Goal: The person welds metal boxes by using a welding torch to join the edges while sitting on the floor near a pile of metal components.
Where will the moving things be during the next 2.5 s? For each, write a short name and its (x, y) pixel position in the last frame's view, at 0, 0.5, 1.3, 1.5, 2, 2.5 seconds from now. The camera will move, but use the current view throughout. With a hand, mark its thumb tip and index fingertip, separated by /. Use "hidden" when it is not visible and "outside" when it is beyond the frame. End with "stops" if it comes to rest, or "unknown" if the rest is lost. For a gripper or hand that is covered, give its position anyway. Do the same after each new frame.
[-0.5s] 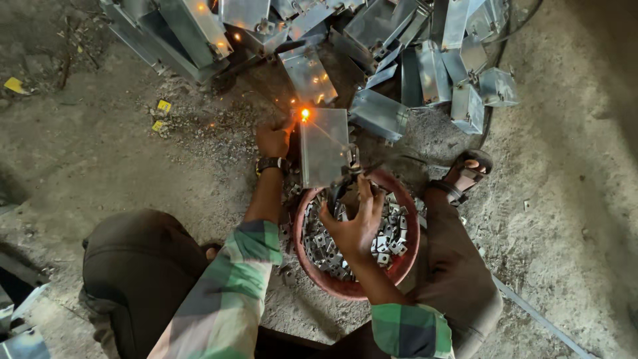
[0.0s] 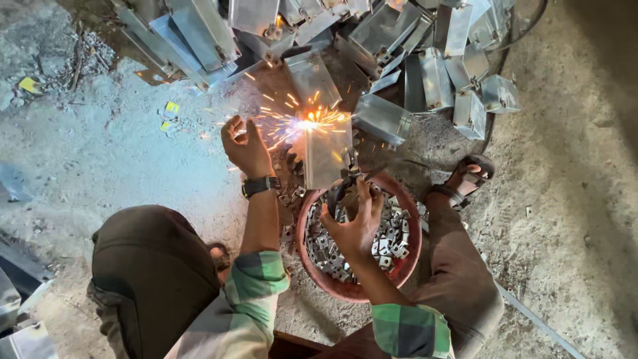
welding electrode holder: (350, 177) (351, 178) (453, 183) (511, 206) (570, 237) (562, 241)
rectangular metal box: (328, 151) (328, 151) (328, 151) (328, 151) (338, 153) (404, 148)
left hand: (250, 122)/(239, 118) (250, 125)/(238, 120) (281, 154)/(281, 155) (302, 173)/(306, 175) (300, 169)/(305, 174) (355, 130)/(354, 136)
right hand: (328, 207)/(362, 177) (326, 207)/(361, 175) (423, 185)/(479, 182) (489, 201)/(532, 208) (569, 232)/(593, 248) (572, 235)/(590, 251)

